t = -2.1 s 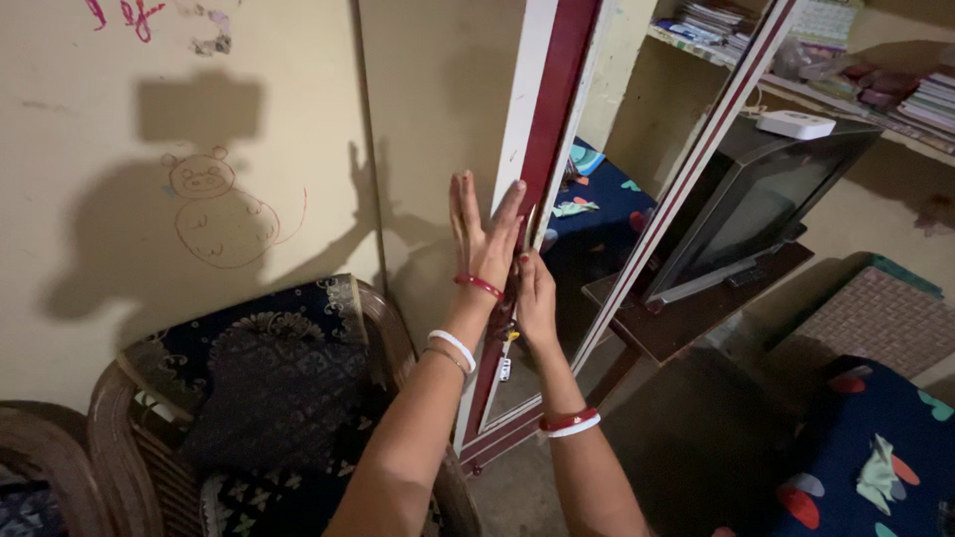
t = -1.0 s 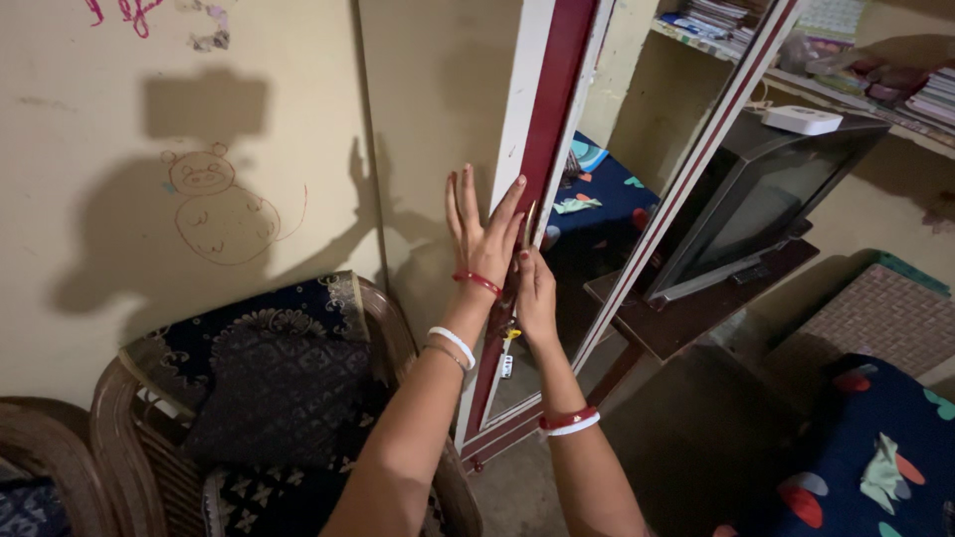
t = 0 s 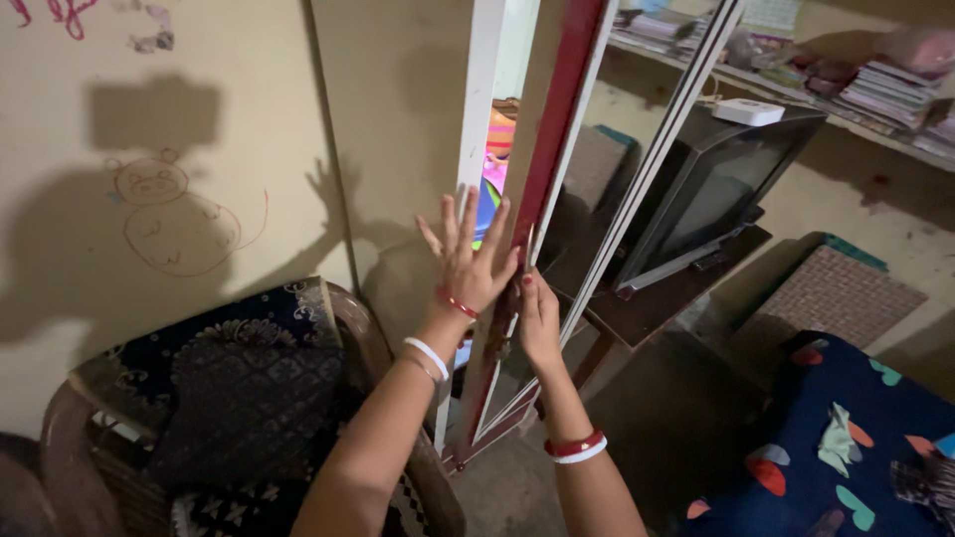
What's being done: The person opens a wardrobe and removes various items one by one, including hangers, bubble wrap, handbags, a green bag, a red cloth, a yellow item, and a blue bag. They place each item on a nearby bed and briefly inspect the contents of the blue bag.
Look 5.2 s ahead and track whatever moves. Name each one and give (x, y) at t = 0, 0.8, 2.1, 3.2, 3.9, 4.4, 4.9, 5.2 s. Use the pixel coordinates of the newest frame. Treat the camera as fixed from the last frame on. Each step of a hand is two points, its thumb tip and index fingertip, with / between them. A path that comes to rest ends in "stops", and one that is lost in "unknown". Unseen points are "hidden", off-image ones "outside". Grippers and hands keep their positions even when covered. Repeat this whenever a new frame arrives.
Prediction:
mirrored metal wardrobe door: (585, 224) (655, 228) (744, 245) (756, 256) (733, 261) (733, 261) (733, 261) (734, 246)
left hand: (517, 251)/(505, 205) (647, 305)/(643, 261) (636, 338)/(643, 280) (627, 330)/(626, 269) (631, 338)/(629, 275) (565, 328)/(560, 279) (568, 310)/(566, 272) (646, 299)/(633, 260)
right hand: (530, 279)/(511, 270) (663, 323)/(646, 312) (849, 270)/(894, 243) (876, 260)/(916, 230) (769, 290)/(832, 262) (631, 313)/(662, 277) (652, 284)/(696, 247) (646, 296)/(681, 257)

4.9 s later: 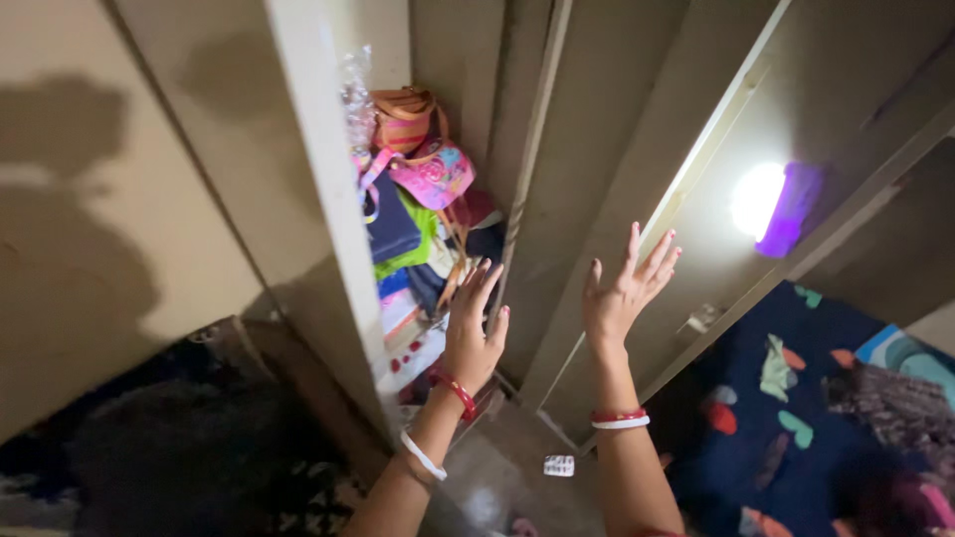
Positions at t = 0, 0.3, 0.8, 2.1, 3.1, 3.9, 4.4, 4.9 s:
mirrored metal wardrobe door: (679, 224) (682, 210) (685, 191) (513, 46) stops
left hand: (503, 308)/(497, 267) (589, 281)/(573, 239) (608, 262)/(579, 227) (380, 263)/(349, 229) (377, 206)/(338, 175) (373, 182)/(333, 153) (399, 116)/(349, 72) outside
right hand: (595, 263)/(638, 222) (592, 271)/(625, 228) (595, 270)/(619, 237) (421, 272)/(424, 227) (365, 153)/(366, 111) (356, 123)/(335, 89) (415, 46)/(387, 26) outside

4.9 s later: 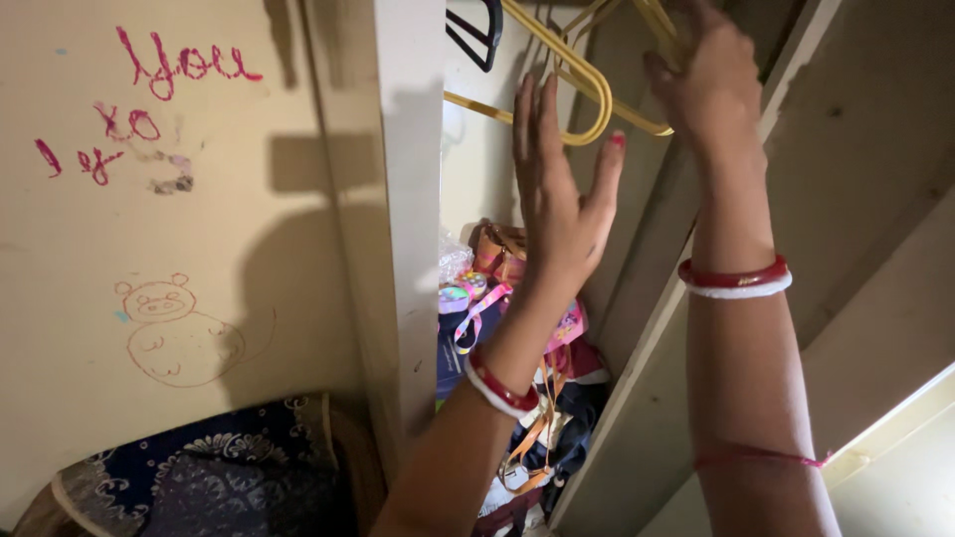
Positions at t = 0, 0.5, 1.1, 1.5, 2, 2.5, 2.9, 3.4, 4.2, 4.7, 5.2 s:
bunch of yellow and black hangers: (560, 75) (539, 53) (493, 71) (497, 76) (540, 80) (534, 115) (597, 213) (625, 380) outside outside outside
left hand: (616, 138)/(549, 83) (606, 116)/(543, 41) (571, 137)/(510, 83) (557, 164)/(502, 100) (568, 170)/(514, 102) (588, 202)/(548, 148) (620, 279)/(591, 220) (696, 410)/(657, 353) outside outside outside
right hand: (653, 65)/(684, 2) (620, 46)/outside outside/(492, 17) (491, 37)/(490, 49) outside/(541, 22) (549, 90)/(547, 55) (631, 321)/(639, 271) (644, 500)/(657, 461) outside outside outside

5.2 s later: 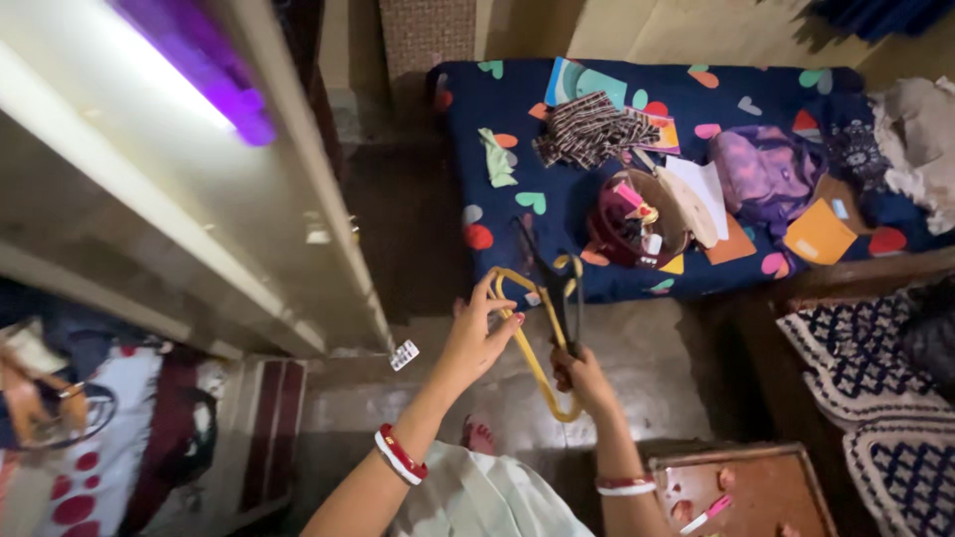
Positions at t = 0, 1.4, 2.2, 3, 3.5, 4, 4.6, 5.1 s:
bunch of yellow and black hangers: (546, 321) (537, 217) stops
left hand: (520, 320)/(497, 279) (535, 231)/(538, 229) (373, 277)/(395, 268) outside outside outside outside outside
right hand: (557, 352)/(555, 352) (570, 238)/(563, 231) (453, 250)/(443, 248) (71, 415)/(55, 425) outside outside outside outside

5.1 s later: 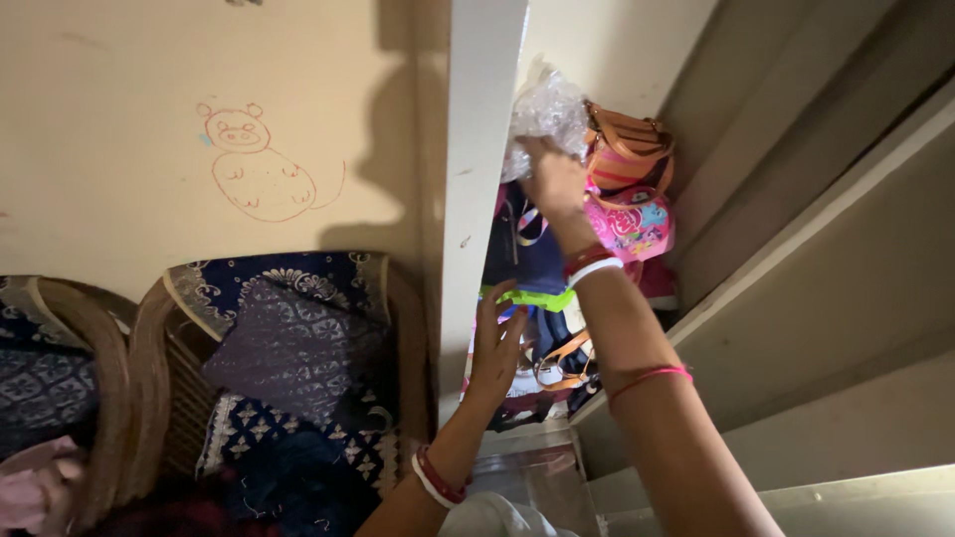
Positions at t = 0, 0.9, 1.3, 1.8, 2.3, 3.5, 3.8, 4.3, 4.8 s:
clear bubble wrap: (545, 119) (547, 207) (555, 194) (671, 189) (722, 396) outside outside outside outside
left hand: (524, 310)/(512, 286) (508, 296)/(488, 276) (498, 300)/(490, 290) (528, 307)/(514, 279) (684, 426)/(670, 340) outside outside outside outside
right hand: (523, 181)/(519, 139) (521, 302)/(512, 241) (536, 274)/(518, 216) (691, 230)/(689, 218) (761, 441)/(770, 424) outside outside outside outside

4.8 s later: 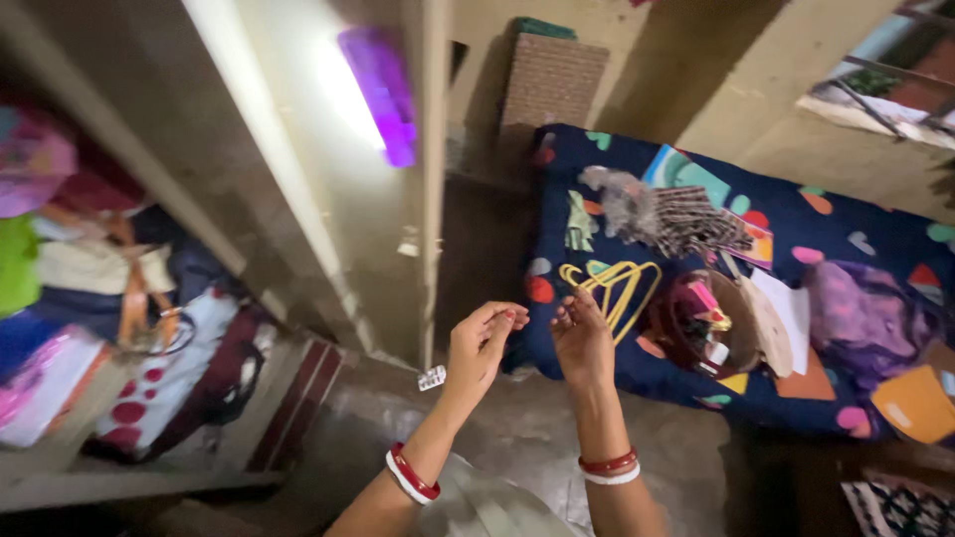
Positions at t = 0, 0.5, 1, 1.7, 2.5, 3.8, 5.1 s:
tan striped handbag: outside outside outside outside outside (31, 298) (103, 347)
pink cartoon cap: (30, 161) (30, 161) (30, 161) (30, 161) (30, 161) (30, 161) outside
left hand: (511, 313)/(522, 313) (272, 341)/(295, 334) (7, 409)/(36, 392) outside outside outside (41, 377)/(45, 357)
right hand: (582, 299)/(579, 290) (363, 315)/(360, 303) (149, 334)/(139, 323) outside outside outside outside/(4, 122)

